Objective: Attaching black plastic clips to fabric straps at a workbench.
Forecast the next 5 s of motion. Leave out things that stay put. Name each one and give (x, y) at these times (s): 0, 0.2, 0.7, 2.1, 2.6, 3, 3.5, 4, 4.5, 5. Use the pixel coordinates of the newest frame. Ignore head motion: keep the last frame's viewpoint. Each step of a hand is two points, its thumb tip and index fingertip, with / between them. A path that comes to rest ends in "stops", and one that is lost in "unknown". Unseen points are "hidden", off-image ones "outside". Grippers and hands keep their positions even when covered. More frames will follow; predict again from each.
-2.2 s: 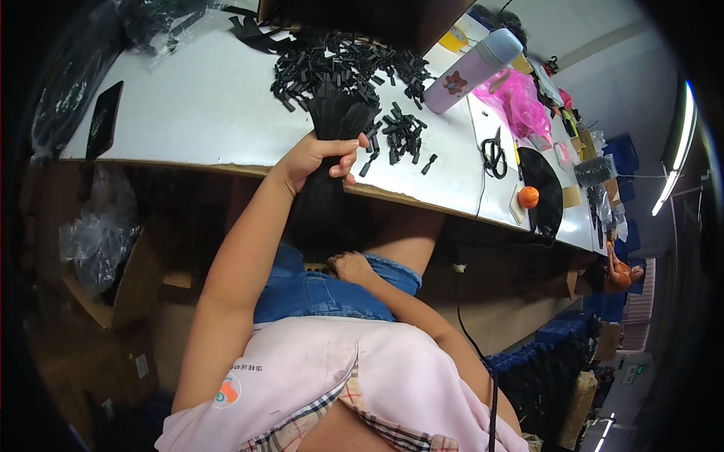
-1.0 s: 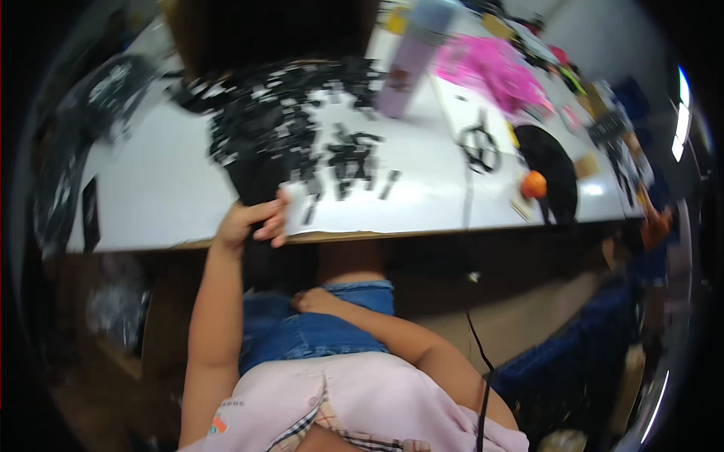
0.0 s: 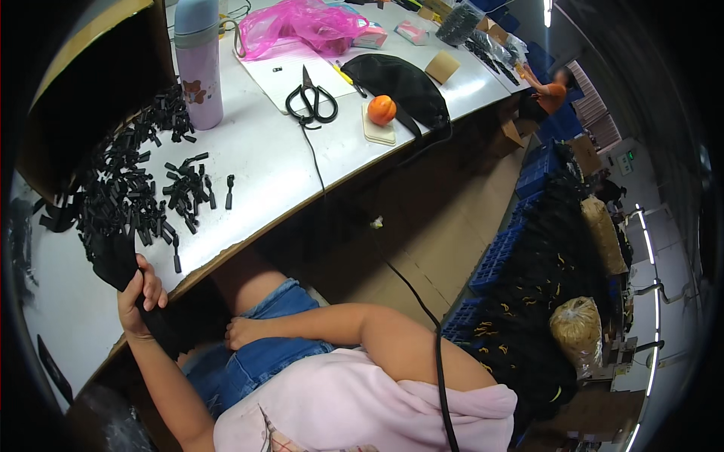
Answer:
bundle of black fabric straps: (131, 282) (132, 281) (130, 282) (189, 313) (187, 317) (155, 323) (164, 328) (175, 332) (178, 340) (174, 321)
black plastic clip: hidden hidden hidden (169, 221) (169, 221) (169, 221) (169, 221) (169, 221) (169, 221) (165, 282)
left hand: (136, 269)/(142, 259) (137, 269)/(144, 257) (139, 272)/(142, 263) (217, 312)/(209, 296) (209, 311)/(213, 303) (175, 312)/(189, 303) (188, 309)/(191, 303) (201, 308)/(200, 297) (200, 310)/(199, 304) (199, 302)/(194, 292)
right hand: (236, 350)/(235, 343) (236, 345)/(234, 340) (231, 348)/(233, 344) (209, 299)/(199, 289) (199, 256)/(191, 240) (205, 314)/(203, 314) (193, 233)/(183, 201) (206, 292)/(203, 285) (207, 277)/(201, 274) (205, 281)/(195, 275)

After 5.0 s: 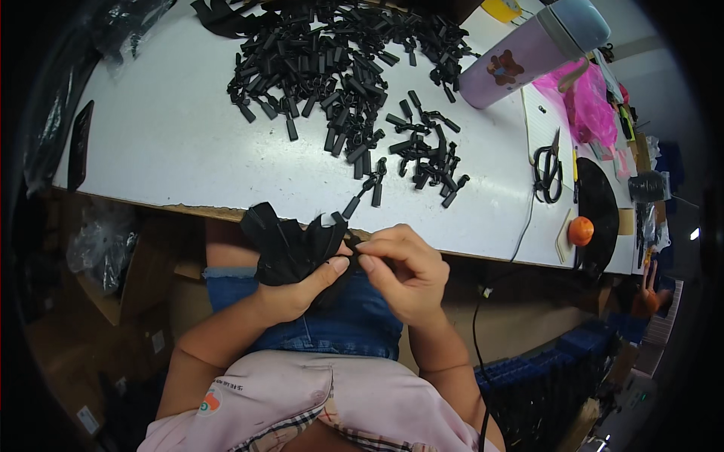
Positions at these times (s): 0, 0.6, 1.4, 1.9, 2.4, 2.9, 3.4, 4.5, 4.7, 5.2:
bundle of black fabric straps: (292, 253) (286, 261) (282, 256) (282, 260) (280, 265) (288, 267) (296, 258) (294, 234) (290, 243) (274, 288)
black plastic clip: (352, 241) (347, 224) (345, 264) (344, 260) (342, 261) (345, 262) (345, 259) hidden hidden hidden
left hand: (341, 263)/(344, 247) (345, 264)/(350, 253) (339, 270)/(351, 250) (340, 266)/(346, 253) (340, 271)/(343, 250) (335, 276)/(334, 259) (337, 271)/(339, 252) (331, 264)/(333, 236) (333, 284)/(331, 256) (331, 271)/(335, 261)
right hand: (372, 255)/(370, 243) (356, 263)/(353, 248) (356, 272)/(357, 266) (346, 269)/(350, 264) (346, 269)/(347, 263) (356, 269)/(358, 259) (351, 265)/(359, 258) (332, 265)/(325, 249) (340, 275)/(342, 268) (345, 259)/(348, 252)

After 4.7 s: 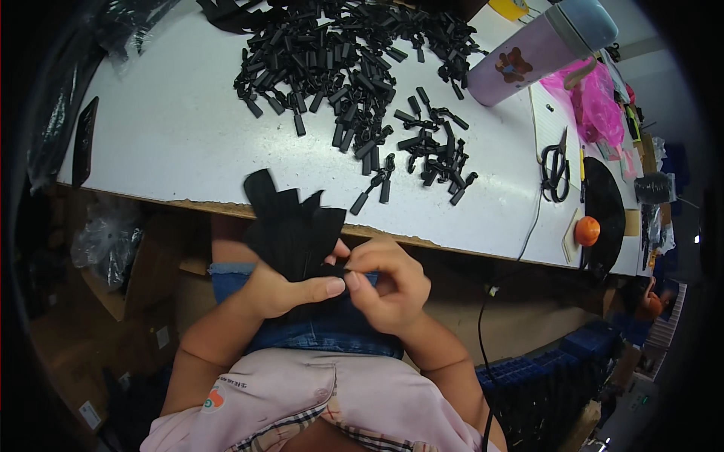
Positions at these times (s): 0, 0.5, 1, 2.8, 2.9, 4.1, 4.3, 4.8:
bundle of black fabric straps: (296, 240) (280, 284) (291, 229) (287, 244) (288, 244) (309, 226) (311, 233) (288, 293)
black plastic clip: (365, 195) (365, 195) (371, 211) (347, 222) (347, 223) hidden hidden hidden
left hand: (339, 281)/(338, 253) (338, 268)/(342, 258) (338, 248)/(338, 234) (338, 258)/(347, 236) (338, 258)/(347, 236) (332, 248)/(335, 221) (334, 266)/(339, 237) (345, 266)/(341, 252)
right hand: (347, 272)/(349, 264) (352, 256)/(355, 249) (381, 215)/(379, 208) (350, 258)/(352, 254) (351, 258)/(352, 255) (329, 255)/(336, 240) (335, 261)/(343, 256) (352, 260)/(351, 256)

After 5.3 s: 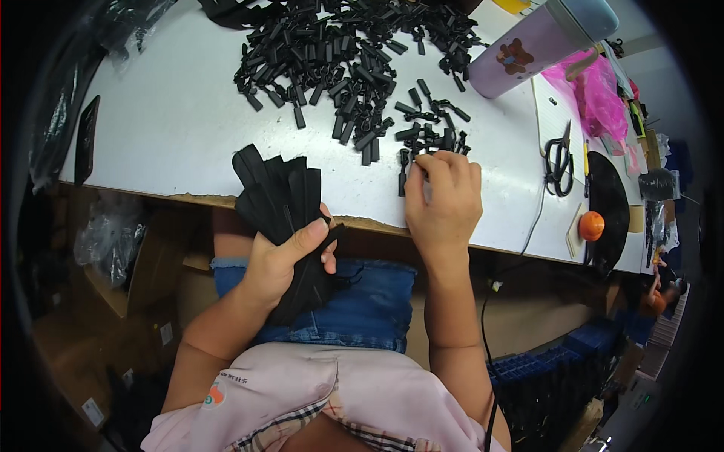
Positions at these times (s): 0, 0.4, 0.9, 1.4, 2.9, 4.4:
bundle of black fabric straps: (285, 215) (288, 229) (285, 240) (278, 237) (280, 235) (266, 204)
black plastic clip: (423, 172) (349, 221) (340, 215) (348, 225) (348, 243) hidden
left hand: (320, 223)/(324, 217) (337, 240)/(339, 224) (339, 248)/(342, 231) (337, 244)/(339, 221) (333, 242)/(338, 230) (312, 209)/(310, 166)
right hand: (422, 170)/(427, 160) (366, 234)/(371, 219) (354, 243)/(359, 235) (353, 243)/(359, 234) (347, 251)/(352, 239) (346, 244)/(314, 245)

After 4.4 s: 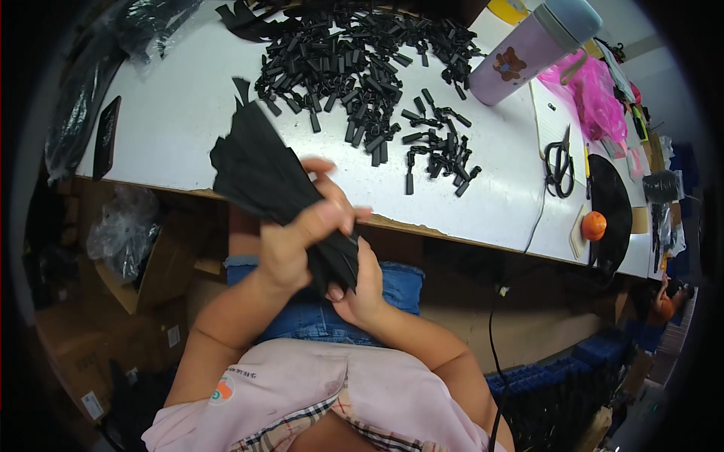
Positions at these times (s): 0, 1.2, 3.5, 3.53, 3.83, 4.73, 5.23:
bundle of black fabric straps: (283, 198) (304, 223) (311, 212) (310, 213) (308, 220) (297, 223) (304, 216)
black plastic clip: hidden hidden (432, 181) (419, 195) (367, 215) (366, 221) (363, 232)
left hand: (326, 197)/(325, 161) (354, 251)/(351, 242) (353, 233)/(354, 220) (352, 234)/(353, 221) (360, 237)/(366, 226) (351, 237)/(357, 217) (358, 238)/(363, 223)
right hand: (355, 239)/(326, 240) (370, 252)/(367, 249) (430, 185)/(434, 176) (417, 199)/(423, 189) (380, 230)/(379, 202) (367, 237)/(372, 227) (370, 237)/(371, 234)

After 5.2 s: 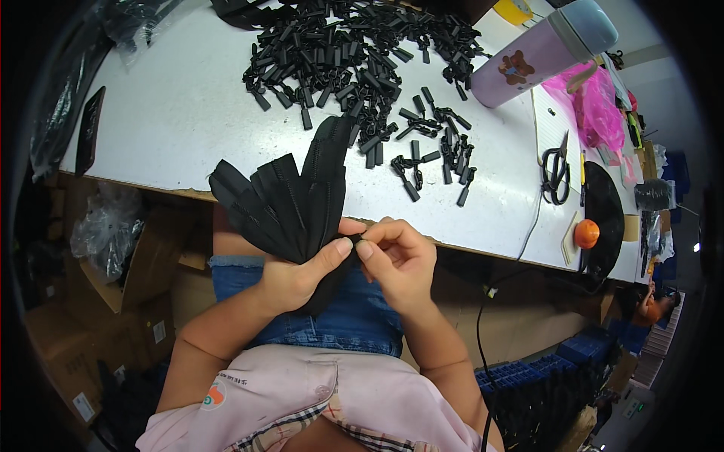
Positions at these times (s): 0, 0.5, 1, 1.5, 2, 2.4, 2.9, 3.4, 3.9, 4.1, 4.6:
bundle of black fabric straps: (294, 221) (291, 230) (294, 221) (288, 224) (312, 225) (293, 223) (276, 225) (293, 213) stops
black plastic clip: (406, 184) (406, 184) (406, 184) (406, 184) (406, 184) (406, 184) (406, 184) (382, 192) (380, 186) (393, 183) (380, 181)
left hand: (352, 247)/(357, 230) (346, 251)/(356, 232) (347, 248)/(350, 240) (340, 247)/(339, 247) (350, 261)/(349, 228) (343, 253)/(348, 237) (338, 250)/(337, 234) (335, 237)/(337, 221) (342, 237)/(341, 221) (344, 239)/(342, 222) (340, 236)/(335, 220)
right hand: (364, 245)/(365, 242) (358, 254)/(356, 251) (357, 256)/(361, 250) (350, 271)/(360, 265) (363, 236)/(370, 215) (359, 249)/(360, 251) (366, 222)/(370, 212) (378, 203)/(392, 197) (383, 218)/(381, 202) (386, 212)/(388, 195) (398, 205)/(402, 187)

